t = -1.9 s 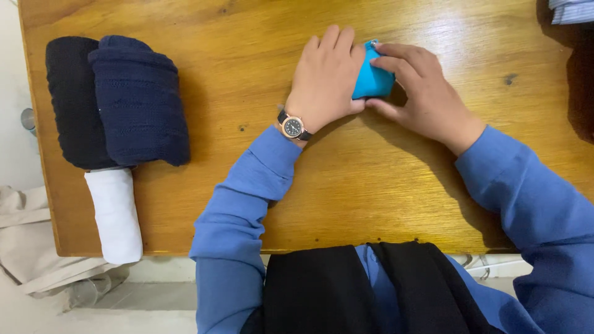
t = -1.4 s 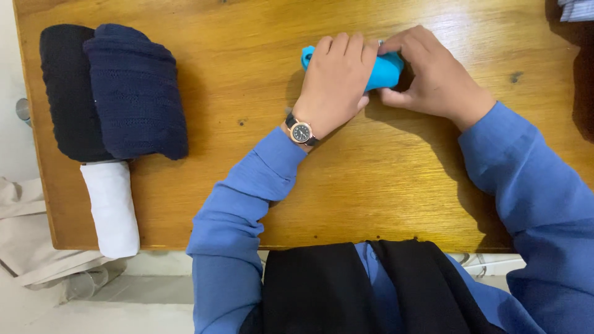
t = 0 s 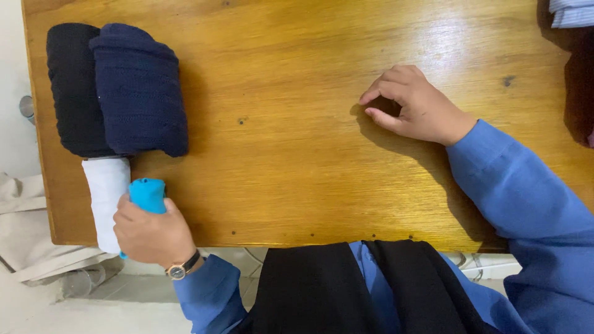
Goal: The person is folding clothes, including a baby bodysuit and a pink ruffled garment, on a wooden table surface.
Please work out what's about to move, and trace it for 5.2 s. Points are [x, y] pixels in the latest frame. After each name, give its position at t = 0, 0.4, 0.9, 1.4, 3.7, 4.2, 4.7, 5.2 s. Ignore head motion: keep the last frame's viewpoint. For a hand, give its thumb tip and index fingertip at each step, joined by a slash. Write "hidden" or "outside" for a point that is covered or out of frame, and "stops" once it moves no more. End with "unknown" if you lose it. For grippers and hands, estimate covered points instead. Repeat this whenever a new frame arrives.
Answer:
turquoise rolled baby bodysuit: [146, 212] [161, 208] [138, 200] [138, 190] stops
pink ruffled garment with orange pompoms: hidden hidden hidden hidden [509, 120] [362, 113] [349, 121] [347, 117]
left hand: [161, 204]/[130, 199] [182, 213]/[153, 196] [159, 202]/[133, 190] [159, 189]/[134, 176] [347, 169]/[348, 140] [342, 106]/[372, 100] [359, 148]/[348, 83] [356, 148]/[346, 86]
right hand: [371, 113]/[366, 103] [376, 120]/[373, 111] [381, 126]/[374, 114] [380, 128]/[372, 116] [523, 106]/[522, 86] [396, 107]/[399, 89] [371, 143]/[380, 124] [376, 137]/[380, 125]

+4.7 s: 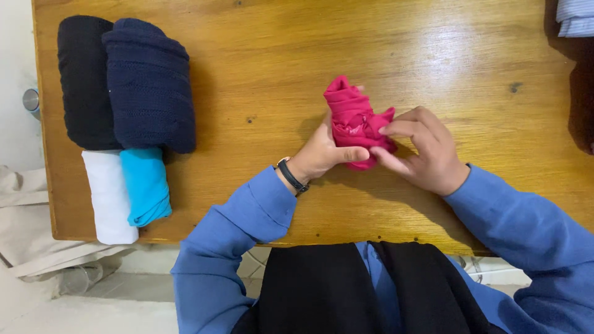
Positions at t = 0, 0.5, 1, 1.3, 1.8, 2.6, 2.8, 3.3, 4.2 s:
pink ruffled garment with orange pompoms: [355, 123] [353, 119] [355, 125] [361, 118] [368, 116] [385, 141] [388, 162] [356, 103] [371, 117]
left hand: [365, 150]/[355, 86] [362, 150]/[353, 89] [369, 161]/[367, 109] [363, 150]/[361, 96] [374, 148]/[358, 99] [375, 163]/[371, 126] [373, 172]/[381, 139] [323, 106]/[342, 94] [366, 152]/[362, 102]
right hand: [377, 145]/[387, 126] [382, 139]/[386, 127] [381, 146]/[385, 138] [385, 145]/[391, 137] [381, 148]/[389, 134] [418, 90]/[436, 83] [453, 75]/[458, 71] [494, 46]/[483, 51] [379, 150]/[390, 101]

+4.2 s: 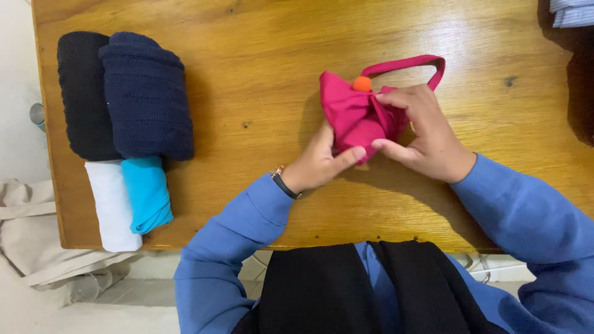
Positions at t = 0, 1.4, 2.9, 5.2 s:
pink ruffled garment with orange pompoms: [362, 116] [412, 157] [292, 128] [309, 43]
left hand: [359, 151]/[354, 102] [302, 187]/[316, 161] [87, 111]/[75, 81] [129, 100]/[116, 95]
right hand: [372, 148]/[380, 99] [466, 166]/[469, 136] [544, 100]/[532, 84] unknown

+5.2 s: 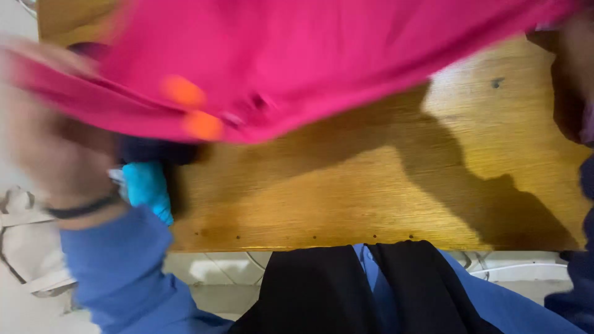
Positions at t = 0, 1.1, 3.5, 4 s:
pink ruffled garment with orange pompoms: [306, 51] [378, 99] [365, 114] [376, 108]
left hand: [132, 107]/[120, 103] [302, 172]/[292, 140] [310, 27]/[297, 16] [333, 202]/[309, 169]

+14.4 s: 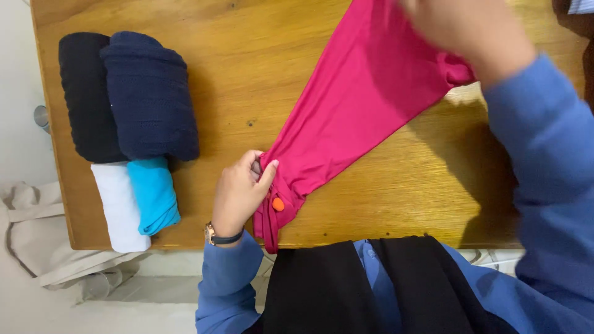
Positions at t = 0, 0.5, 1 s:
pink ruffled garment with orange pompoms: [362, 97] [347, 86] [342, 88]
left hand: [277, 162]/[267, 160] [280, 161]/[272, 163] [297, 229]/[283, 220]

